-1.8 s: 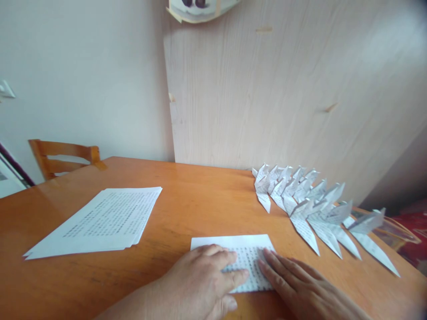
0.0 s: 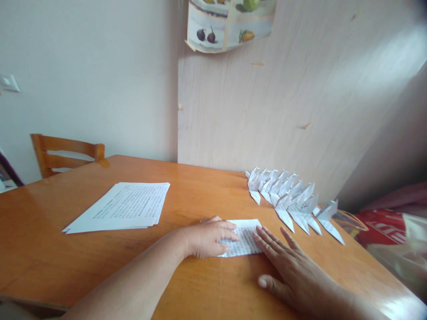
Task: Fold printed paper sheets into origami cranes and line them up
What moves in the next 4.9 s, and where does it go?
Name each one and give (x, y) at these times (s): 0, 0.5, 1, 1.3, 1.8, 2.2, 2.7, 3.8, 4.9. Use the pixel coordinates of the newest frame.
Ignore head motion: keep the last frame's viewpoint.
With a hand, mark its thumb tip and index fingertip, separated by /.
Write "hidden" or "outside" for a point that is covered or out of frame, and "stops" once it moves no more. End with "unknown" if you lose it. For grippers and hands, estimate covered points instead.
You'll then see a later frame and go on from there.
right hand: (264, 284)/(256, 237) outside/(238, 249) (267, 314)/(257, 250) (280, 302)/(268, 252) (277, 270)/(265, 247) (255, 271)/(246, 270) (243, 272)/(234, 275) (223, 271)/(213, 272) (241, 260)/(235, 265)

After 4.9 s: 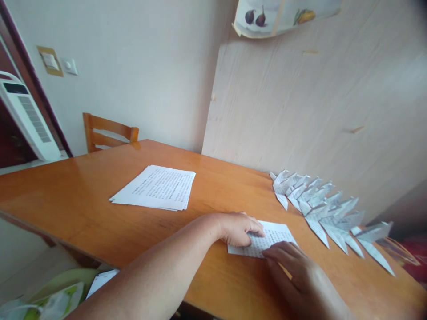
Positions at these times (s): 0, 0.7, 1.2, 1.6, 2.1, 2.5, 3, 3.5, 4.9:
left hand: (250, 245)/(265, 240) (255, 259)/(267, 240) (257, 257)/(266, 241) (257, 258)/(265, 240) (257, 258)/(265, 240) (256, 257)/(265, 239) (257, 257)/(266, 239) (256, 256)/(265, 239) (242, 240)/(264, 239)
right hand: (271, 262)/(262, 265) (287, 239)/(280, 240) (286, 246)/(285, 250) (276, 260)/(272, 255) (271, 260)/(271, 256) (283, 262)/(283, 257) (301, 265)/(303, 260) (316, 269)/(316, 263) (272, 264)/(274, 261)

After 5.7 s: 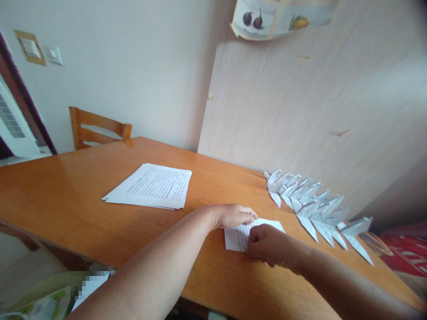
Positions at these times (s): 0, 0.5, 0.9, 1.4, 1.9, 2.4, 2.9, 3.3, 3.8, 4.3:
printed white paper sheet: (256, 236) (255, 236) (256, 236) (256, 236) (255, 236) (257, 232) (253, 232) (255, 232) (256, 234) (260, 225)
left hand: (255, 222)/(259, 223) (259, 205)/(258, 215) (259, 204)/(258, 214) (258, 203)/(258, 213) (259, 202)/(257, 209) (253, 194)/(250, 201) (255, 236)/(246, 205) (255, 258)/(250, 207) (257, 256)/(253, 206) (252, 234)/(256, 195)
right hand: (255, 256)/(254, 254) (245, 254)/(246, 251) (241, 254)/(245, 251) (235, 251)/(242, 251) (232, 249)/(241, 252) (266, 221)/(272, 231) (283, 222)/(274, 209) (284, 225)/(273, 209) (283, 225)/(273, 211) (292, 215)/(288, 204)

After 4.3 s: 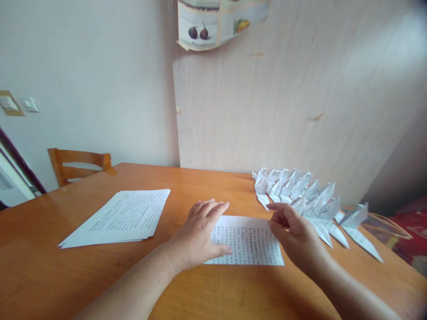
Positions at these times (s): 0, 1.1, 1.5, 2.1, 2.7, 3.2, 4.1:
printed white paper sheet: (242, 240) (248, 245) (239, 248) (233, 246) (240, 245) (241, 243) (242, 225)
left hand: (231, 254)/(230, 206) (213, 229)/(232, 236) (217, 226)/(225, 231) (216, 227)/(219, 229) (212, 232)/(222, 233) (212, 238)/(225, 239) (220, 229)/(219, 230)
right hand: (272, 222)/(267, 210) (274, 214)/(272, 213) (265, 225)/(259, 226) (258, 252)/(245, 245) (265, 248)/(254, 239) (265, 248)/(256, 237) (284, 205)/(268, 213)

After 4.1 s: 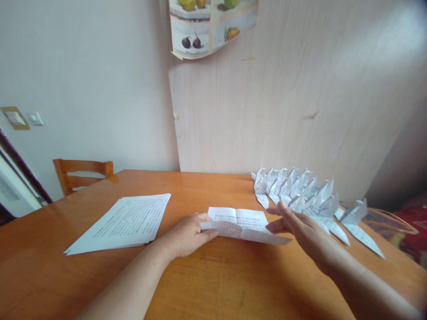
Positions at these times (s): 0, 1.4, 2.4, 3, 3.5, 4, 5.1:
printed white paper sheet: (241, 226) (236, 231) (230, 230) stops
left hand: (219, 231)/(219, 232) (216, 233)/(207, 205) (243, 264)/(240, 231) (241, 271)/(239, 235) (239, 270)/(239, 235) (236, 270)/(239, 235) (242, 271)/(240, 235)
right hand: (280, 205)/(266, 213) (252, 253)/(240, 238) (249, 263)/(236, 234) stops

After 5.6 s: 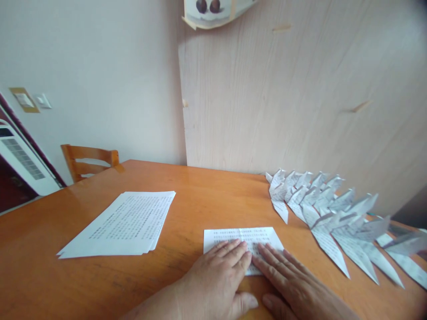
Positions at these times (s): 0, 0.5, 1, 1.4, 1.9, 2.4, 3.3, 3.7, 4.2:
left hand: (256, 309)/(254, 255) (257, 317)/(256, 259) outside/(253, 259) outside/(253, 278) outside/(251, 278) outside/(251, 282) outside/(253, 282) (248, 291)/(253, 282) (223, 273)/(235, 275)
right hand: (270, 297)/(255, 259) (268, 302)/(255, 258) (269, 311)/(255, 258) outside/(256, 260) outside/(255, 271) outside/(280, 276) (267, 259)/(269, 268) (267, 272)/(265, 269) (261, 272)/(264, 268)

